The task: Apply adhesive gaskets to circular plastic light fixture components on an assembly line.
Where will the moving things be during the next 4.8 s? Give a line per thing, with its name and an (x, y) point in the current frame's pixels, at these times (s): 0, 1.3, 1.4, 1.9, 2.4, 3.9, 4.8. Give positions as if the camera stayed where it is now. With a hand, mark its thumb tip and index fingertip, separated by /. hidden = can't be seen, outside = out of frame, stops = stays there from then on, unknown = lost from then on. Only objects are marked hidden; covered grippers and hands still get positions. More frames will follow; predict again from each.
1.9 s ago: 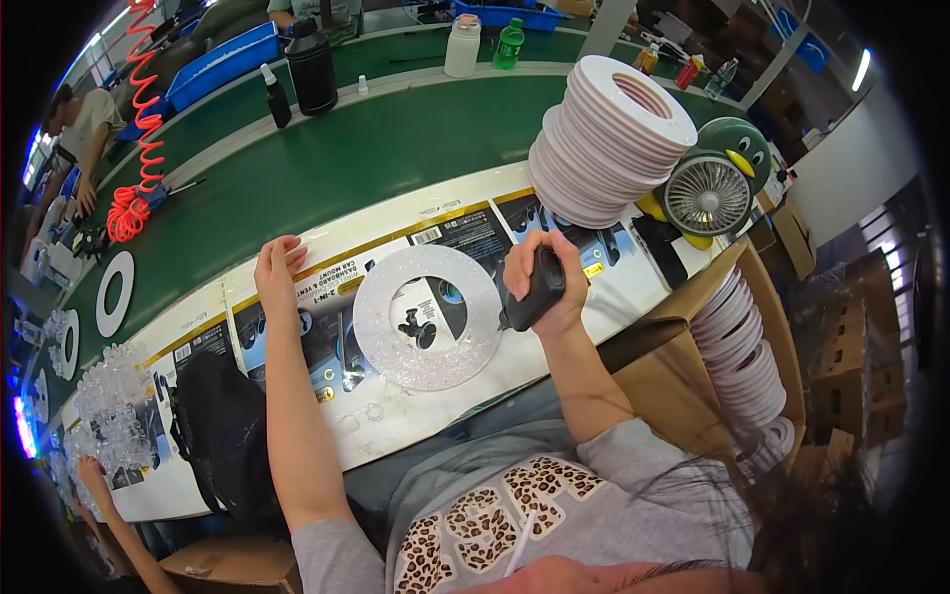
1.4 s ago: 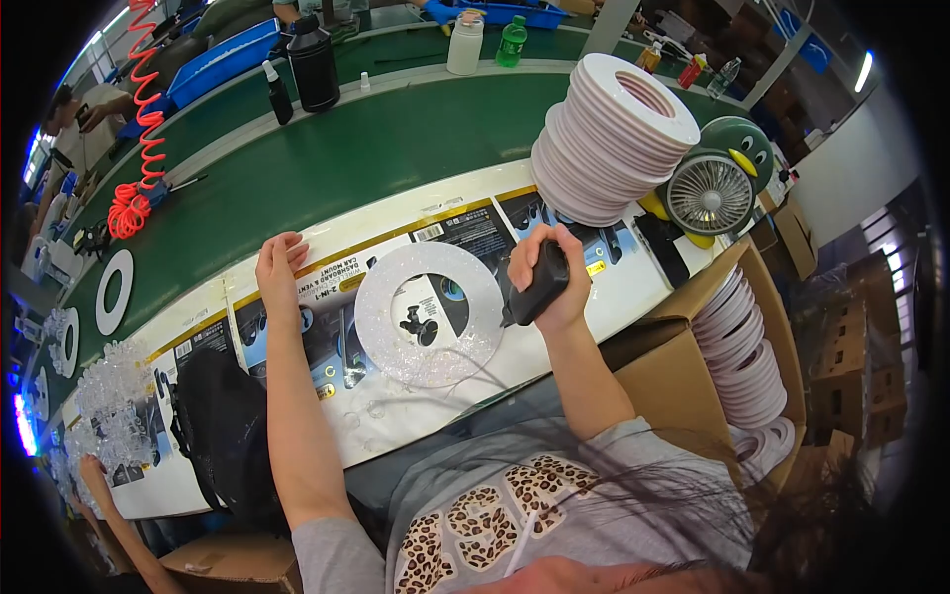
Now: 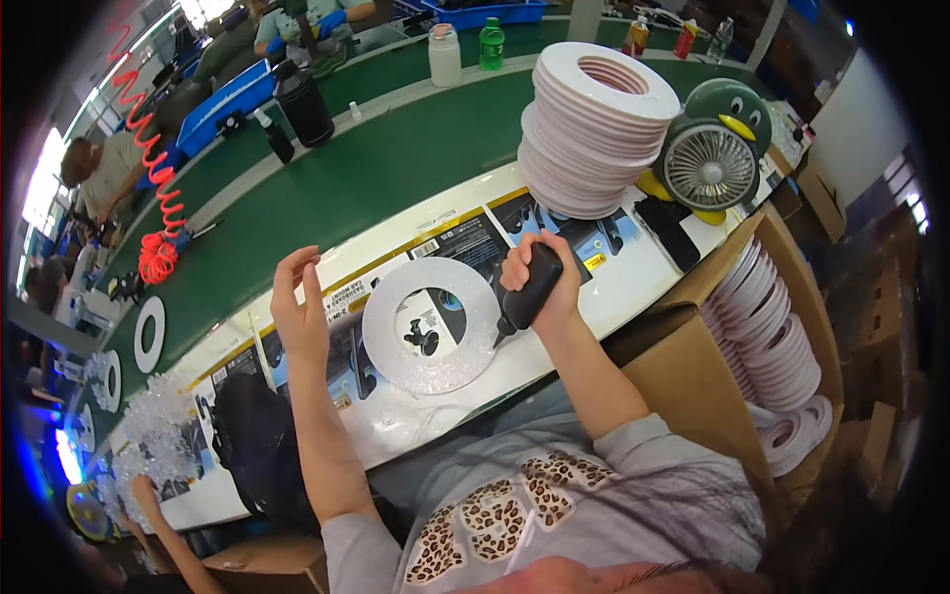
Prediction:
black glue bottle: (530, 288) (556, 274) (553, 270) (565, 270) (569, 273) (501, 204) (491, 248)
white plastic ring: (430, 325) (312, 196) (296, 203) stops
small stack of white plastic rings: (606, 85) (606, 85) (606, 85) (606, 85) (577, 84) (422, 320) (421, 324)
left hand: (307, 266)/(312, 252) (362, 237)/(348, 194) (399, 209)/(382, 163) (600, 145)/(624, 95) (567, 138)/(580, 99) (401, 336)/(391, 301) (332, 283)/(331, 275)
right hand: (545, 231)/(532, 261) (571, 241)/(567, 247) (570, 240)/(566, 245) (577, 241)/(575, 242) (579, 242)/(580, 244) (520, 155)/(506, 171) (510, 181)/(493, 223)

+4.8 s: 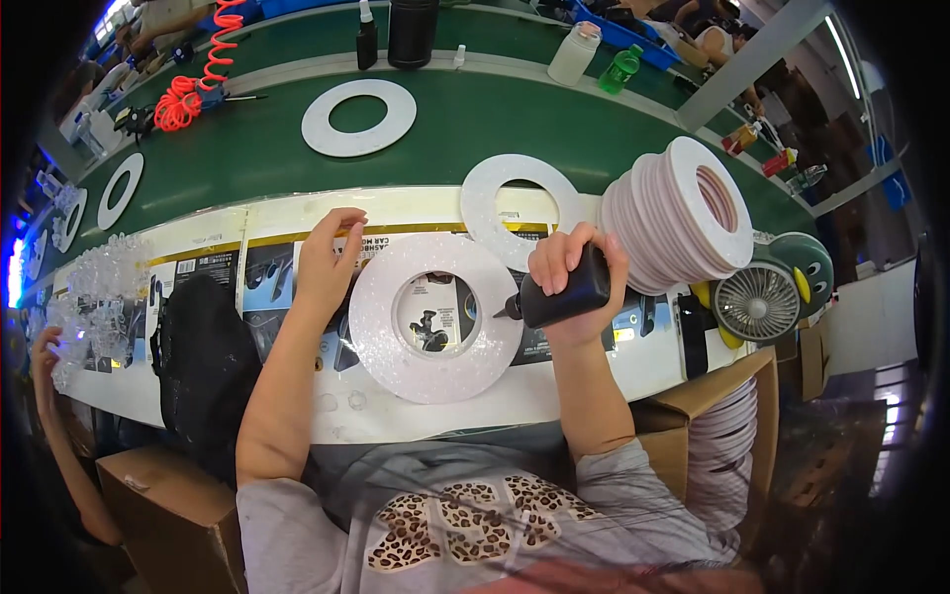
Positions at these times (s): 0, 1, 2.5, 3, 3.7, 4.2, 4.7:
right hand: (617, 235)/(580, 267) (601, 242)/(567, 282) (617, 230)/(586, 267) (615, 229)/(582, 267) (597, 228)/(577, 274) (595, 230)/(570, 279) (589, 230)/(565, 279)

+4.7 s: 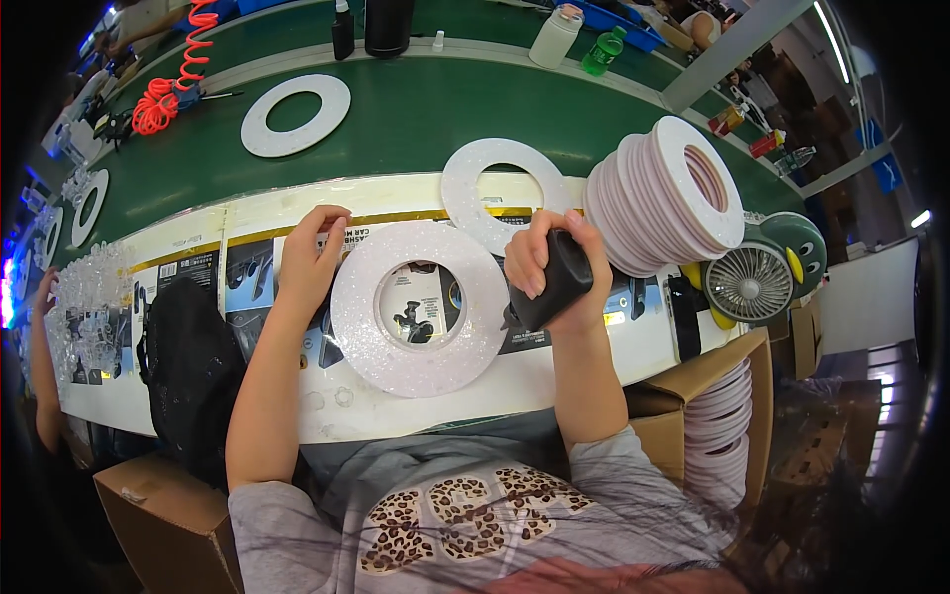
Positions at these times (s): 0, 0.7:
black glue bottle: (552, 282) (510, 332)
right hand: (574, 211)/(550, 263) (554, 256)/(522, 318)

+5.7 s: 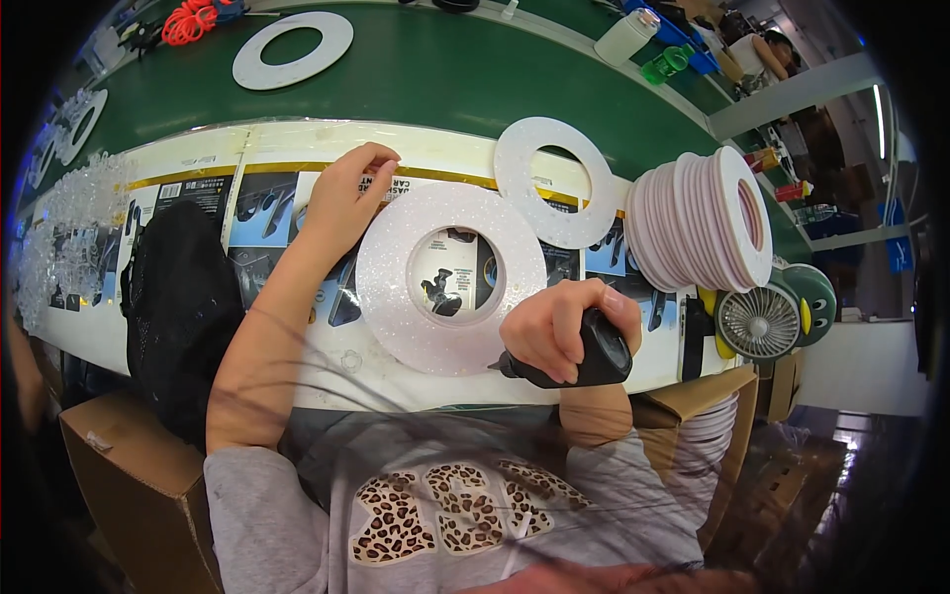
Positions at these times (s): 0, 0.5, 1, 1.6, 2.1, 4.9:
black glue bottle: (576, 353) (574, 351) (573, 333) (526, 267) (505, 235) (497, 288)
right hand: (620, 292)/(584, 364) (612, 292)/(577, 362) (609, 259)/(577, 334) (560, 264)/(546, 188) (550, 221)/(526, 179) (486, 285)/(478, 248)

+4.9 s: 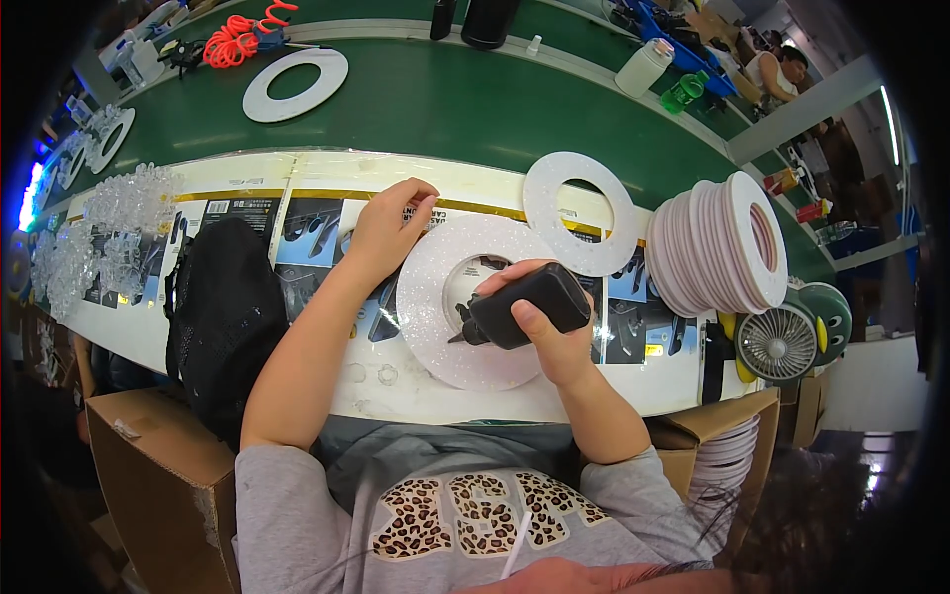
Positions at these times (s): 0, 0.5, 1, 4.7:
right hand: (513, 306)/(507, 274) (513, 309)/(507, 276) (513, 307)/(505, 278) (491, 310)/(503, 266)

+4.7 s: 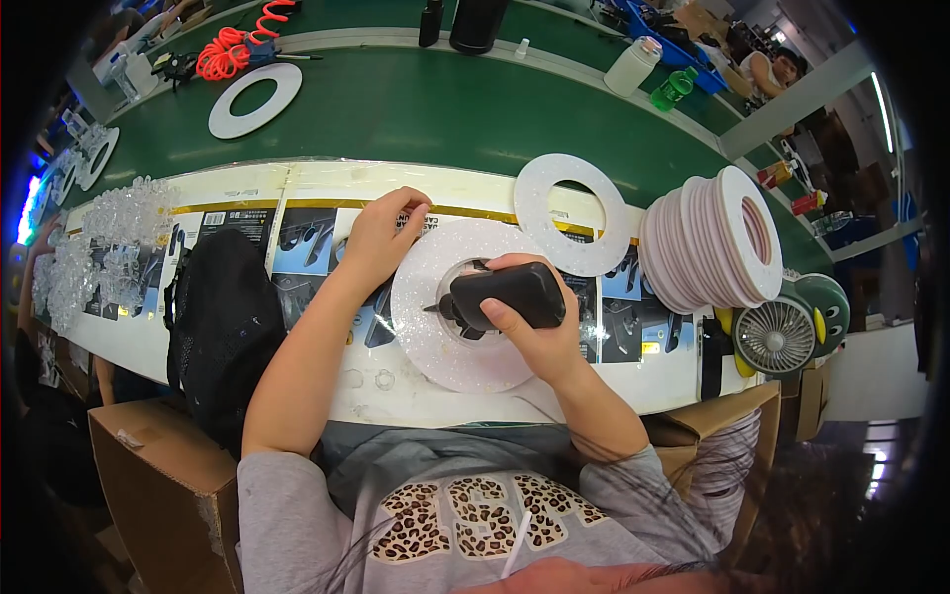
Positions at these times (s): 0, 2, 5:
black glue bottle: (502, 297) (476, 316) (491, 319)
right hand: (483, 312)/(493, 268) (459, 336)/(463, 288) (477, 327)/(475, 299)

